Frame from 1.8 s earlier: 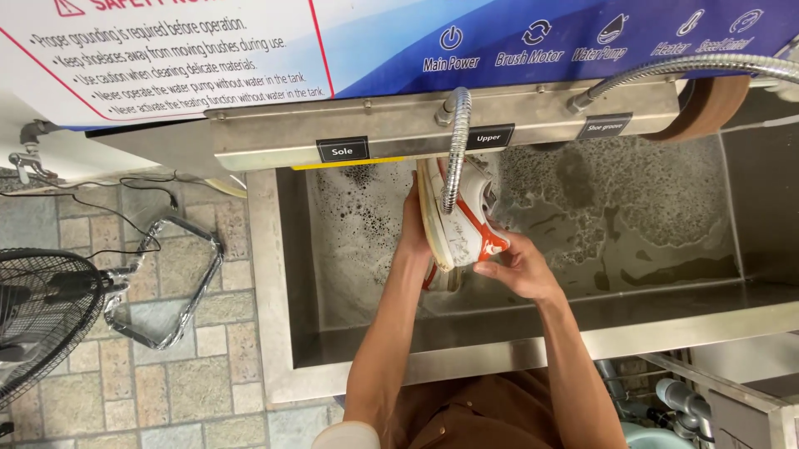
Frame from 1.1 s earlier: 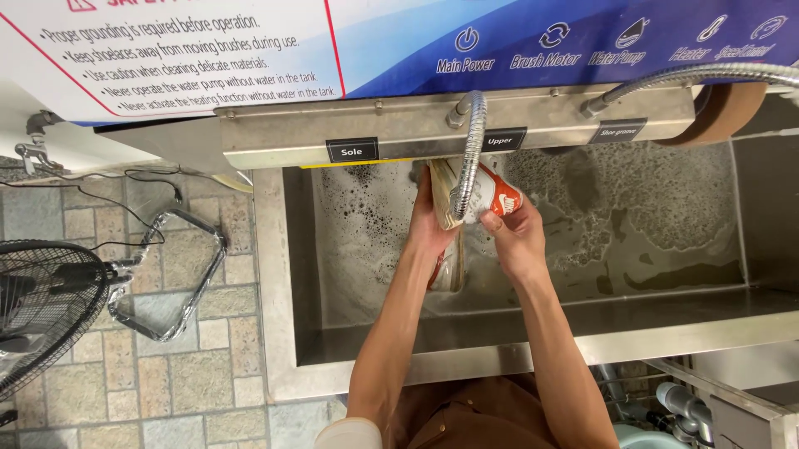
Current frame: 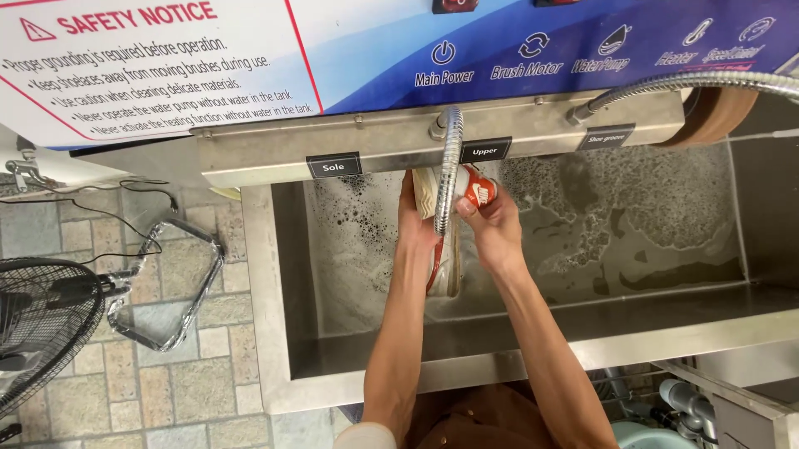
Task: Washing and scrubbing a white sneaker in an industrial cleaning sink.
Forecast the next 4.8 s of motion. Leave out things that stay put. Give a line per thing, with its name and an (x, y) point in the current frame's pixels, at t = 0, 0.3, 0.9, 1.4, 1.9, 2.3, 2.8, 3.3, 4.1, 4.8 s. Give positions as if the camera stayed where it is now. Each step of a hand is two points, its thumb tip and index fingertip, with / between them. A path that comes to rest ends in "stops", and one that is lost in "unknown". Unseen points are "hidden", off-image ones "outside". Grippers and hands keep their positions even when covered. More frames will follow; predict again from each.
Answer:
white sneaker with red swoosh: (452, 187) (463, 201) (470, 193) (451, 183) (471, 199) (478, 213) (481, 198) (461, 181) (477, 205) (490, 248)
left hand: (414, 172)/(432, 159) (419, 183)/(435, 173) (422, 182)/(444, 176) (410, 176)/(432, 164) (428, 183)/(451, 176) (431, 197)/(446, 191) (431, 180)/(454, 168) (420, 172)/(446, 164) (422, 172)/(469, 176) (432, 179)/(455, 172)
right hand: (459, 200)/(465, 181) (472, 241)/(478, 224) (477, 207)/(484, 181) (459, 180)/(463, 164) (479, 232)/(488, 219) (494, 264)/(506, 252) (492, 228)/(504, 203) (462, 174)/(468, 165) (485, 251)/(501, 229) (517, 323)/(532, 308)

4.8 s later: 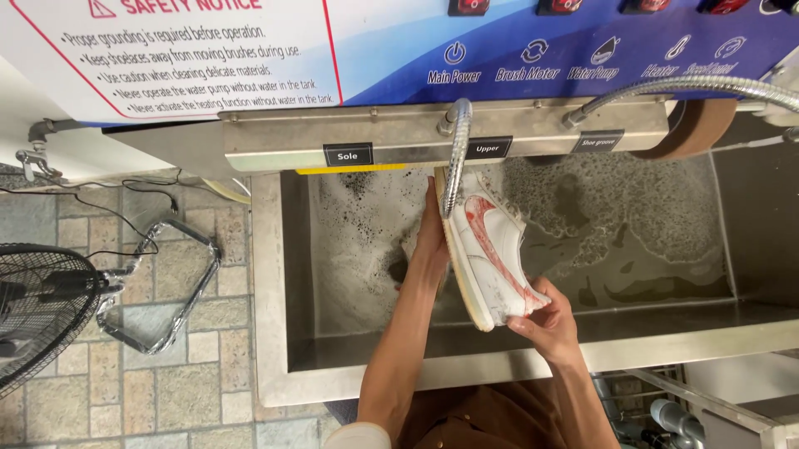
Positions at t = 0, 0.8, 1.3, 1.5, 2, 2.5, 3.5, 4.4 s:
white sneaker with red swoosh: (487, 249) (482, 202) (461, 184) (462, 182) (468, 225) (474, 239) (493, 249) (498, 241)
left hand: (433, 181)/(455, 176) (422, 174)/(436, 170) (419, 189)/(434, 176) (424, 194)/(436, 181) (431, 175)/(449, 169) (424, 177)/(440, 172) (432, 186)/(450, 176) (433, 178)/(446, 172)
right hand: (512, 322)/(527, 308) (505, 225)/(510, 196) (479, 176)/(480, 166) (478, 175)/(480, 169) (482, 282)/(499, 270) (498, 306)/(518, 294) (534, 320)/(553, 308) (546, 287)/(550, 278)

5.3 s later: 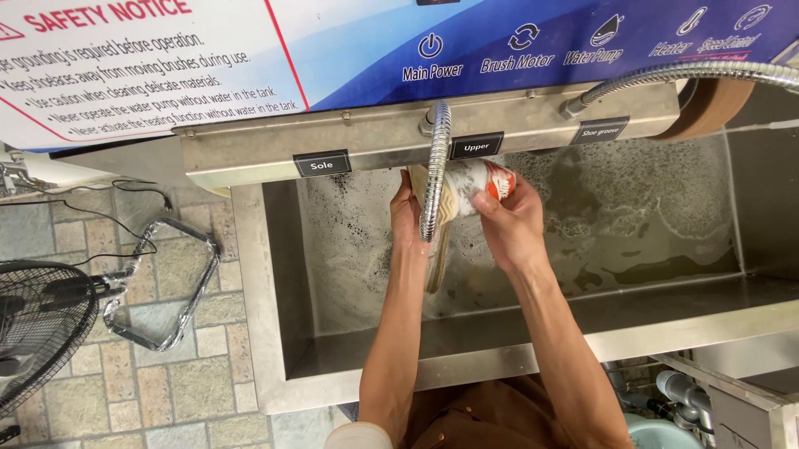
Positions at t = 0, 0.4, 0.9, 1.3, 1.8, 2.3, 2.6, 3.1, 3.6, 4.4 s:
white sneaker with red swoosh: (457, 191) (432, 183) (429, 191) (436, 208) (445, 223) (469, 249) (470, 249) (469, 249) (467, 249) (445, 239)
left hand: (403, 173)/(420, 165) (402, 177)/(415, 167) (395, 174)/(411, 164) (402, 185)/(424, 176) (391, 174)/(448, 167) (421, 175)/(447, 181) (438, 190)/(455, 189) (435, 216)/(452, 188) (422, 180)/(442, 183) (403, 181)/(447, 167)
right hand: (477, 196)/(481, 167) (443, 177)/(449, 168) (439, 203)/(454, 189) (446, 254)/(464, 237) (465, 292)/(482, 272) (483, 346)/(506, 333) (516, 338)/(520, 313) (488, 262)/(504, 216) (496, 275)/(508, 270) (524, 281)/(536, 243)

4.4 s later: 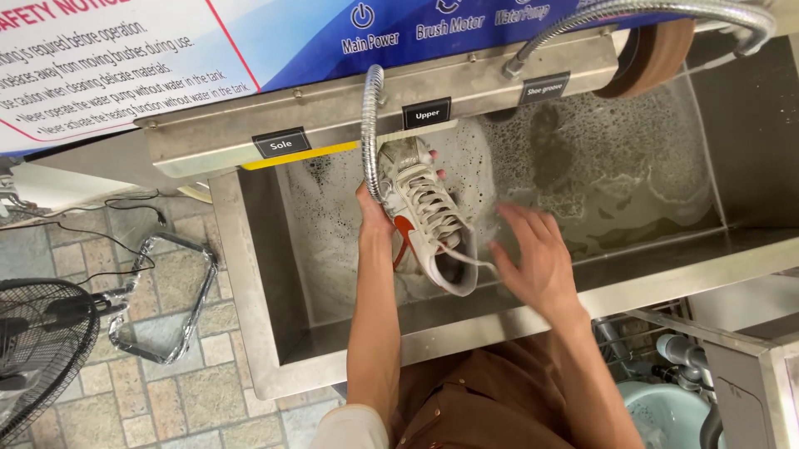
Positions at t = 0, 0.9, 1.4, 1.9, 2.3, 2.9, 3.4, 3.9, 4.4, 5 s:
white sneaker with red swoosh: (422, 215) (414, 217) (419, 219) (423, 215) (413, 185) (410, 171) stops
left hand: (375, 161)/(418, 145) (362, 166)/(406, 147) (364, 164)/(407, 149) (368, 166)/(413, 151) (366, 157)/(406, 154) (410, 175)/(381, 146) (420, 172)/(383, 133) (404, 186)/(390, 146) (414, 166)/(383, 145) (406, 178)/(394, 153)
right hand: (494, 242)/(501, 204) (465, 270)/(487, 243) (469, 256)/(479, 267) (445, 222)/(431, 207) (423, 162)/(409, 156) (434, 125)/(409, 126) (428, 126)/(414, 125) (422, 118)/(402, 112) (439, 124)/(421, 122) (428, 126)/(420, 129)

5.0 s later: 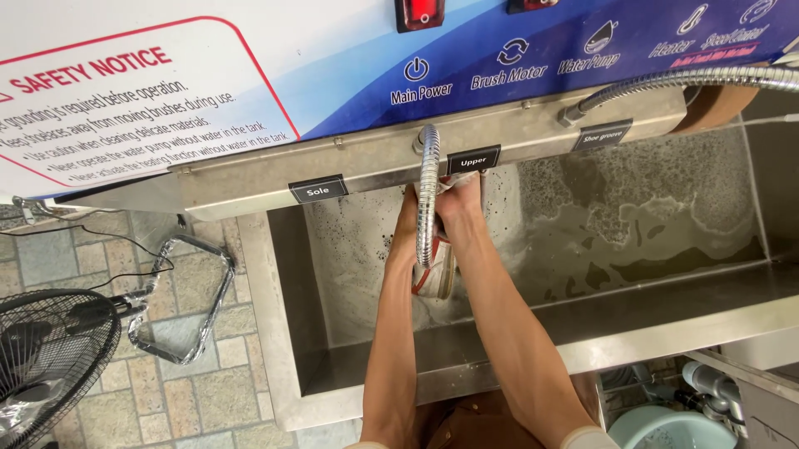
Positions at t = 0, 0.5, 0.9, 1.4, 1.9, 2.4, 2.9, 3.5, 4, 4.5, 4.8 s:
white sneaker with red swoosh: (437, 200) (428, 202) (432, 202) (429, 202) (460, 198) (471, 197) (473, 200) (465, 201) (448, 201) (447, 201) (440, 202)
left hand: (437, 207)/(424, 179) (444, 202)/(416, 179) (426, 198)/(418, 185) (421, 199)/(421, 190) (431, 206)/(432, 197) (434, 212)/(442, 209) (462, 209)/(448, 190) (456, 214)/(442, 194) (433, 217)/(436, 205) (441, 207)/(437, 185) (427, 204)/(429, 188)
right hand: (460, 150)/(452, 154) (470, 156)/(451, 162) (480, 149)/(448, 139) (482, 148)/(441, 136) (451, 145)/(423, 146) (432, 167)/(427, 167) (436, 176)/(435, 177) (454, 158)/(446, 156) (477, 150)/(452, 140) (478, 152)/(455, 145) (460, 149)/(441, 143)

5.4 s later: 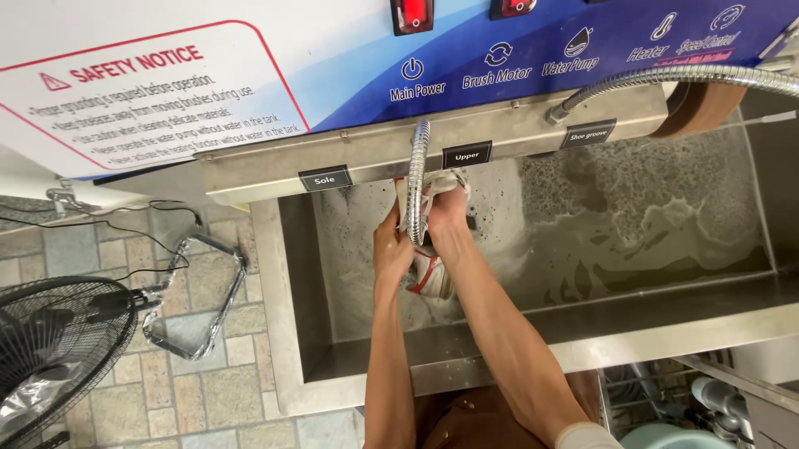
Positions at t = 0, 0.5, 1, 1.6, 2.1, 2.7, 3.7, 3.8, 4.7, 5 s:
white sneaker with red swoosh: (427, 200) (431, 203) (438, 210) (444, 209) (437, 200) (434, 203) (449, 200) (450, 200) (430, 196) (430, 202)
left hand: (419, 218)/(409, 196) (419, 244)/(422, 223) (429, 269)/(420, 232) (430, 272)/(417, 225) (425, 255)/(413, 211) (421, 259)/(413, 221) (430, 237)/(423, 226) (428, 231)/(421, 196) (417, 228)/(407, 219) (410, 233)/(400, 194)
right hand: (443, 174)/(436, 173) (442, 171)/(421, 160) (460, 191)/(440, 182) (464, 200)/(446, 188) (451, 180)/(435, 172) (449, 185)/(429, 177) (471, 168)/(457, 165) (469, 168)/(461, 169) (446, 161)/(443, 160) (439, 171)/(426, 171)

